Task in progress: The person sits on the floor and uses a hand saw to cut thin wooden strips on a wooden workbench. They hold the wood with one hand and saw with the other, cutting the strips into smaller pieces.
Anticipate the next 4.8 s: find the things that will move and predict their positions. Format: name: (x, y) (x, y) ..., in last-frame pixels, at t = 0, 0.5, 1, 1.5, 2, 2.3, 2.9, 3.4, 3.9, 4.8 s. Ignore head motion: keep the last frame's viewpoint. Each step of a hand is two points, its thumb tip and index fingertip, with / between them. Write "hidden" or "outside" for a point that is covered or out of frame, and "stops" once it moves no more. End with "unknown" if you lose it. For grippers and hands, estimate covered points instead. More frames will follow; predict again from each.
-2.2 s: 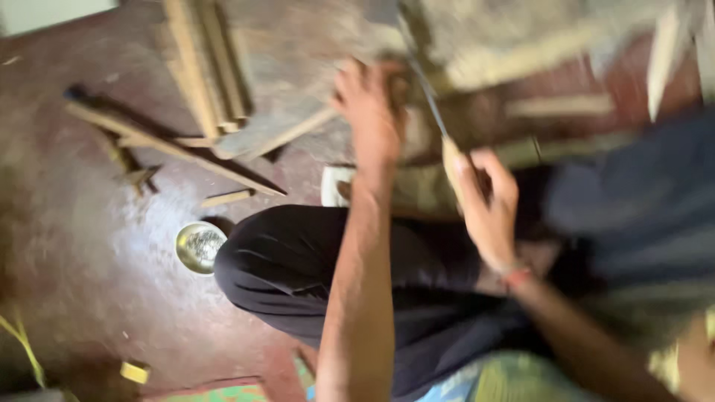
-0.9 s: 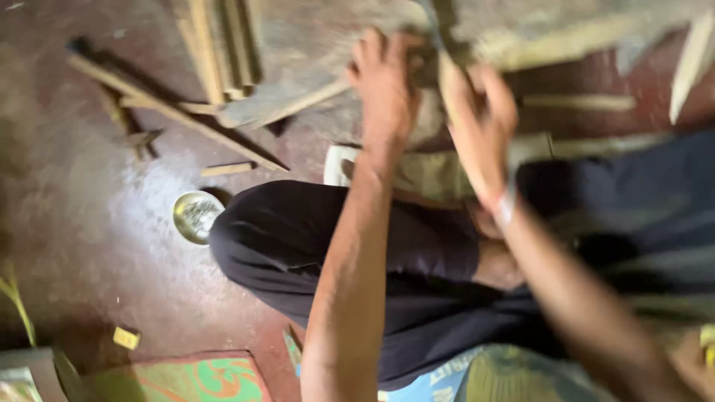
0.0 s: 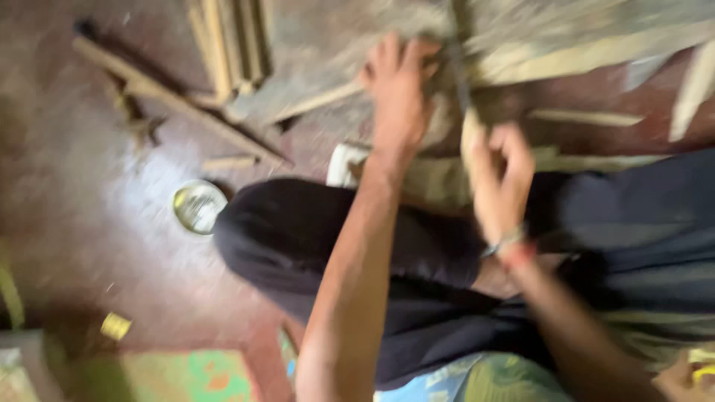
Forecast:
hand saw with wooden handle: (466, 98) (444, 82) (458, 79) (459, 122) (443, 72) (445, 68) (443, 68) (467, 138) (451, 72) (436, 70)
long thin wooden strip: (430, 61) (402, 57) (425, 65) (425, 66) (409, 69) (416, 64) (416, 69) (434, 69) (415, 55) (413, 79)
left hand: (414, 81)/(418, 31) (425, 98)/(423, 52) (395, 89)/(391, 43) (422, 78)/(428, 46) (406, 96)/(413, 59) (412, 81)/(420, 48) (409, 86)/(413, 54) (417, 77)/(421, 48) (406, 93)/(414, 59) (402, 85)/(408, 57)
right hand: (459, 120)/(461, 132) (457, 125)/(468, 145) (462, 124)/(468, 144) (459, 127)/(463, 147) (470, 119)/(472, 132) (450, 106)/(454, 126) (456, 98)/(461, 117) (461, 103)/(463, 126) (466, 109)/(471, 125) (458, 124)/(460, 135)

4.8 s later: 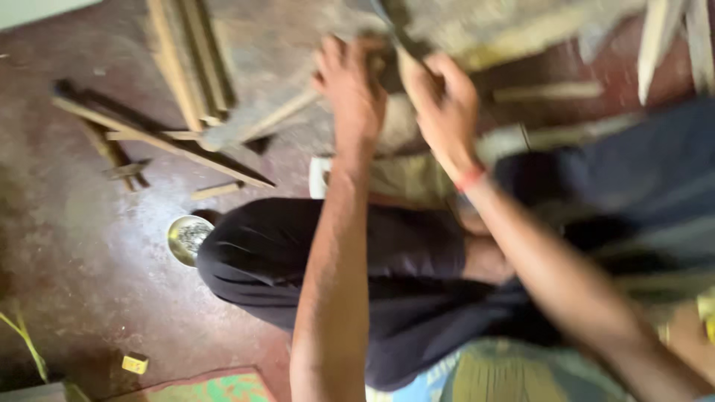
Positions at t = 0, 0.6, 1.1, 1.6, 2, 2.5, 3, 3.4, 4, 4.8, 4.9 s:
hand saw with wooden handle: (398, 42) (443, 98) (459, 93) (447, 46) (420, 12) (455, 65) (438, 32) (464, 85) (453, 78) (529, 119) (508, 121)
long thin wooden strip: (382, 56) (423, 34) (427, 31) (422, 37) (405, 40) (422, 33) (409, 26) (426, 47) (406, 27) (419, 40) (419, 41)
left hand: (373, 64)/(373, 34) (397, 52)/(396, 26) (407, 52)/(403, 35) (400, 52)/(402, 35) (402, 52)/(402, 37) (398, 35)/(398, 8) (407, 55)/(407, 33) (404, 47)/(404, 24) (393, 47)/(393, 12) (404, 54)/(401, 35) (403, 56)/(400, 39)
right hand: (429, 95)/(433, 107) (453, 143)/(449, 121) (480, 126)/(474, 126) (455, 91)/(456, 96) (452, 78)/(455, 82) (463, 89)/(468, 104) (481, 97)/(484, 104) (451, 80)/(455, 91) (473, 89)/(468, 93) (558, 180)/(556, 187) (546, 179)/(543, 185)

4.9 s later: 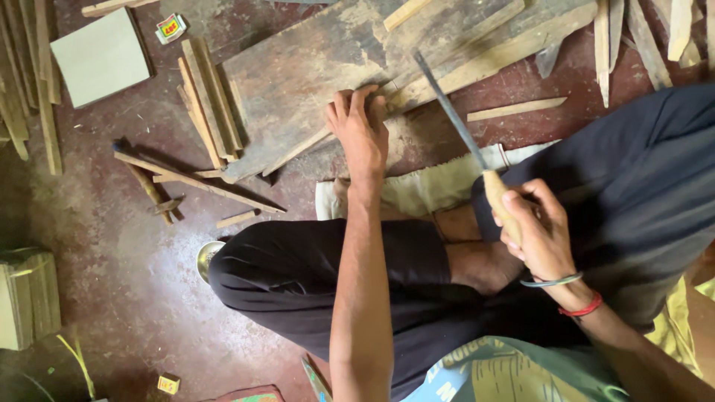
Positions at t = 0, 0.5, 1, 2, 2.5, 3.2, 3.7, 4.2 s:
hand saw with wooden handle: (473, 146) (437, 126) (407, 99) (408, 101) (513, 94) outside (521, 15) (490, 59)
long thin wooden strip: (391, 89) (380, 99) (386, 90) (386, 82) stops
short pointed wooden stick: (516, 109) (516, 109) (516, 109) (516, 109) (516, 109) (536, 30) (470, 42) (437, 27)
left hand: (379, 102)/(374, 89) (381, 107)/(373, 91) (382, 98)/(374, 86) (380, 94)/(372, 80) (377, 94)/(367, 79) (369, 94)/(360, 80) (370, 94)/(359, 81) (378, 90)/(371, 79)
right hand: (512, 194)/(514, 201) (470, 170)/(472, 174) (428, 129)/(436, 136) (439, 130)/(445, 134) (490, 114)/(512, 79) (520, 18)/(538, 11) (492, 32)/outside (438, 84)/(483, 61)

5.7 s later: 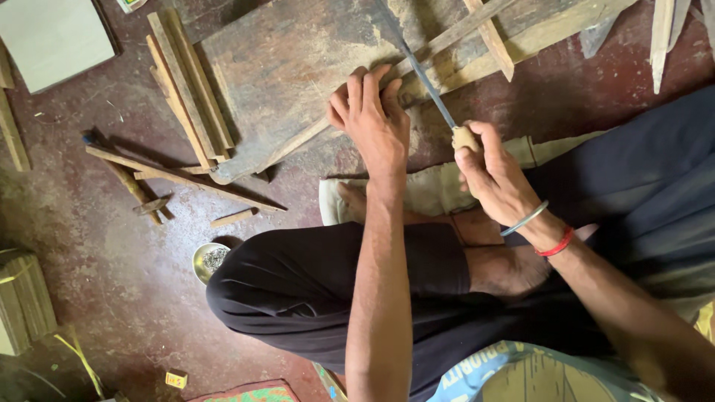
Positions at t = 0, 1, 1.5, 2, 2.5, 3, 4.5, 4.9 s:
hand saw with wooden handle: (440, 106) (421, 75) (422, 74) (440, 118) (437, 92) (416, 76) (431, 88) (424, 128)
long thin wooden strip: (400, 69) (394, 54) (401, 75) (406, 71) (405, 67) (393, 66) (406, 69) (391, 56)
left hand: (394, 78)/(385, 68) (396, 78)/(392, 69) (389, 93)/(382, 71) (387, 77)/(378, 59) (413, 112)/(396, 85) (398, 99)/(385, 76) (379, 81)/(374, 68) (393, 87)/(386, 71)
right hand: (459, 163)/(463, 138) (446, 124)/(448, 123) (440, 114)/(441, 121) (458, 139)/(462, 145) (457, 140)/(460, 141) (452, 123)/(453, 132) (436, 124)/(436, 127) (439, 169)/(441, 168)

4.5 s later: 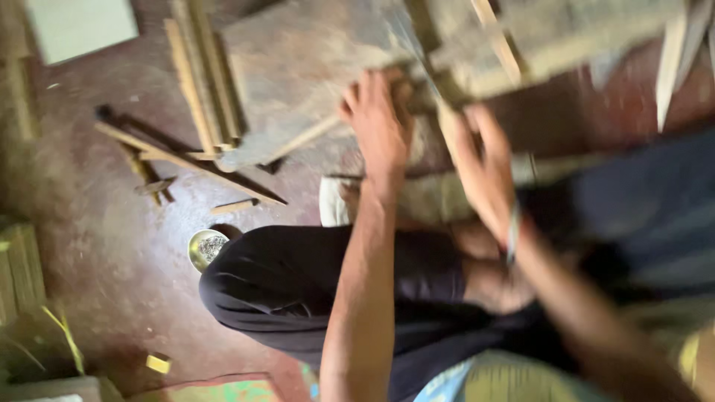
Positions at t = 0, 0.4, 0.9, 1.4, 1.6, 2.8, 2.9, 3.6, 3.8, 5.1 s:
hand saw with wooden handle: (436, 92) (426, 131) (455, 137) (433, 108) (453, 118) (476, 102) (473, 97) (478, 105) (464, 83) (471, 96)
long thin wooden strip: (411, 71) (397, 57) (414, 70) (402, 81) (413, 63) (441, 60) (441, 55) (442, 58) (421, 48) (419, 48)
left hand: (383, 83)/(379, 69) (397, 89)/(391, 73) (395, 86)/(391, 66) (400, 93)/(394, 82) (393, 74)/(385, 53) (431, 80)/(425, 62) (427, 79)/(422, 60) (422, 79)/(415, 53) (424, 74)/(415, 59) (417, 65)/(405, 59)
right hand: (439, 128)/(439, 130) (440, 173)/(442, 172) (469, 151)/(474, 160) (461, 139)/(471, 151) (469, 130)/(476, 145) (493, 139)/(493, 143) (493, 134)/(492, 142) (499, 127)/(494, 132) (498, 129)/(497, 129) (495, 148)/(503, 158)

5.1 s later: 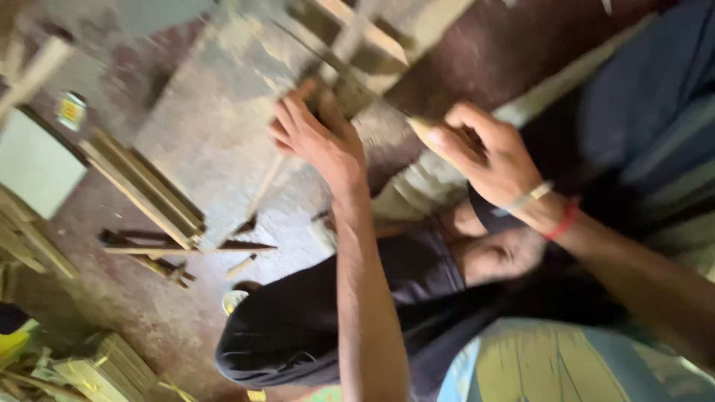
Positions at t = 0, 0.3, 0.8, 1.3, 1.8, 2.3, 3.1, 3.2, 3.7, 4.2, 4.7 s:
hand saw with wooden handle: (393, 107) (390, 106) (400, 123) (384, 109) (363, 92) (409, 132) (492, 217) (546, 196) (420, 229) (427, 188) (482, 148)
long thin wooden strip: (325, 76) (329, 75) (352, 97) (321, 74) (324, 93) (336, 82) (377, 185) (384, 212) (441, 248) (351, 291) (323, 310)
left hand: (329, 95)/(318, 91) (337, 101)/(327, 95) (334, 89)/(318, 82) (334, 102)/(321, 102) (345, 121)/(329, 110) (332, 108)/(315, 94) (354, 206)/(367, 180) (378, 220)/(386, 202) (407, 265)/(402, 244) (429, 238)/(405, 237) (380, 253)/(359, 248)
right hand: (435, 152)/(451, 156) (425, 141)/(439, 150) (423, 138)/(426, 137) (419, 147)/(438, 141) (392, 132)/(418, 134) (445, 158)/(449, 160) (537, 260)/(526, 227) (569, 254)/(551, 221) (480, 266)/(492, 228) (478, 223)/(510, 194) (485, 212)/(530, 166)

